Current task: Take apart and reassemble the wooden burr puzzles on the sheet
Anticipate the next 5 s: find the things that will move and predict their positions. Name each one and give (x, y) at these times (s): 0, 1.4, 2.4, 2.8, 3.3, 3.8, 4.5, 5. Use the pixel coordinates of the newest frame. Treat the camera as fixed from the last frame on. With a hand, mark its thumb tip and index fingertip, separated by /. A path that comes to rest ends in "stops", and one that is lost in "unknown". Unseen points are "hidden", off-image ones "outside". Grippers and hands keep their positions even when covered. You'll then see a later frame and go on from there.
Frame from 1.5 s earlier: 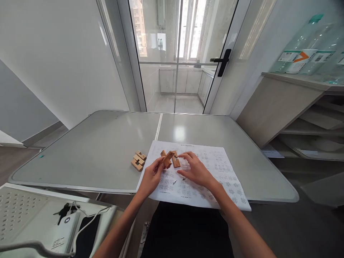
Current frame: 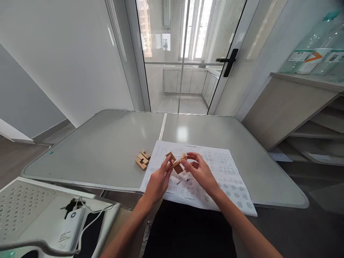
dark wooden burr puzzle: (175, 163) (176, 168) (219, 150) (221, 150) (218, 149) stops
left hand: (171, 171)/(170, 156) (175, 180)/(173, 159) (177, 178)/(178, 163) (177, 177)/(179, 166) (177, 177)/(179, 166) (178, 177)/(180, 166) (180, 176)/(182, 165) (179, 175)/(180, 163)
right hand: (181, 161)/(186, 156) (169, 173)/(179, 166) (216, 150)/(226, 152) (219, 150)/(229, 150) (214, 171)/(218, 165) (212, 169)/(211, 170) stops

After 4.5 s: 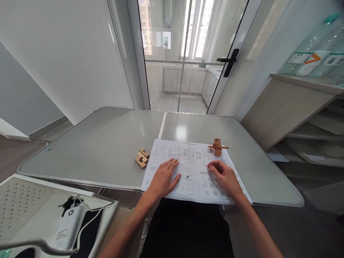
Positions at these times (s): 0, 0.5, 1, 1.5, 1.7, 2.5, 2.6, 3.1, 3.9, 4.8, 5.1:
light notched wooden piece: (140, 162) (140, 162) hidden hidden hidden hidden hidden hidden (171, 171) (168, 170) (168, 169)
light notched wooden piece: (145, 153) (145, 153) (145, 153) (145, 153) (145, 153) (145, 153) (145, 153) (145, 153) (145, 153) (183, 166) (178, 169)
left hand: (180, 175)/(181, 163) (178, 174)/(179, 161) (157, 158)/(150, 148) (147, 153)/(143, 147) (147, 154)/(145, 148) (151, 154)/(153, 148) (157, 154)/(159, 148) (183, 170)/(187, 163) (178, 189)/(178, 161) (172, 181)/(170, 157) (171, 180)/(169, 157)
right hand: (210, 166)/(209, 168) (210, 166)/(209, 168) (210, 166)/(209, 168) (210, 166)/(209, 167) (210, 166)/(209, 167) (210, 166)/(209, 167) (210, 166)/(209, 167) (211, 166)/(209, 167) (190, 173)/(189, 160) (179, 175)/(182, 159) (172, 179)/(174, 163)

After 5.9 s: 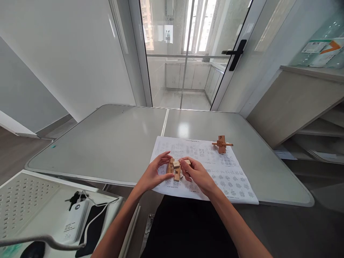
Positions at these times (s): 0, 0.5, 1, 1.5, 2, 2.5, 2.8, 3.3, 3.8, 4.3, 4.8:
light notched wooden piece: (178, 164) (173, 166) (174, 165) (171, 164) stops
right hand: (181, 160)/(177, 165) (175, 164)/(175, 173) (173, 166)/(176, 167) (174, 161)/(174, 165) (174, 162)/(172, 169) (174, 163)/(171, 171) (174, 163)/(173, 174) (176, 158)/(176, 173) (176, 158)/(174, 174) (176, 159)/(173, 169) (175, 158)/(176, 171)

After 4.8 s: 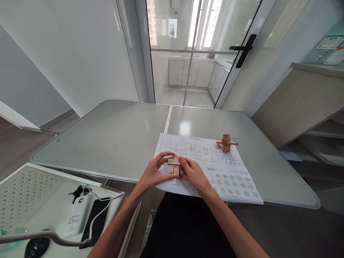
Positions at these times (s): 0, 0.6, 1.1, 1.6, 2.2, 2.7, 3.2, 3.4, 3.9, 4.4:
light notched wooden piece: hidden (180, 173) (183, 169) (179, 167) (179, 165) (177, 166) (179, 165) (179, 165) (179, 163) (180, 162)
left hand: (178, 178)/(175, 156) (176, 173)/(171, 152) (176, 171)/(170, 153) (175, 169)/(169, 151) (174, 170)/(171, 154) (173, 166)/(171, 154) (174, 171)/(172, 156) (174, 171)/(173, 157) (174, 170)/(171, 155) (177, 174)/(172, 155)
right hand: (179, 155)/(180, 169) (181, 163)/(182, 162) (179, 177)/(182, 164) (179, 172)/(177, 158) (179, 170)/(176, 157) (177, 173)/(175, 157) (178, 171)/(177, 156) (177, 172)/(177, 156) (178, 170)/(177, 154) (182, 162)/(176, 154)

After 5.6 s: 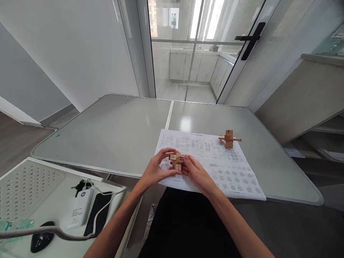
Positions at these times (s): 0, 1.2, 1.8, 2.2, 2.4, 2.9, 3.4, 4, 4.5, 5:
light notched wooden piece: (177, 162) (202, 150) (225, 149) stops
left hand: (180, 173)/(175, 152) (179, 170)/(177, 149) (177, 167)/(178, 152) (180, 169)/(182, 160) (180, 189)/(185, 189) (129, 224)/(119, 232) (104, 218)/(87, 225) (99, 217)/(89, 225) (91, 216)/(90, 222) (98, 218)/(86, 223)
right hand: (184, 155)/(176, 158) (206, 147)/(203, 158) (230, 150)/(224, 154) (204, 163)/(204, 170) (206, 162)/(205, 168) stops

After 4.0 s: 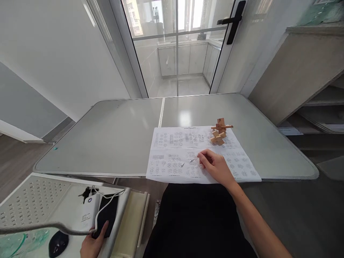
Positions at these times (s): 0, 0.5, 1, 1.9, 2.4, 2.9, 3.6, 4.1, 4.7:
left hand: (106, 220)/(99, 229) (99, 221)/(100, 226) (106, 222)/(97, 227) (110, 224)/(97, 232) (110, 225)/(98, 233) (112, 225)/(97, 231) (156, 190)/(158, 201) (162, 156)/(166, 159) (162, 153)/(165, 157)

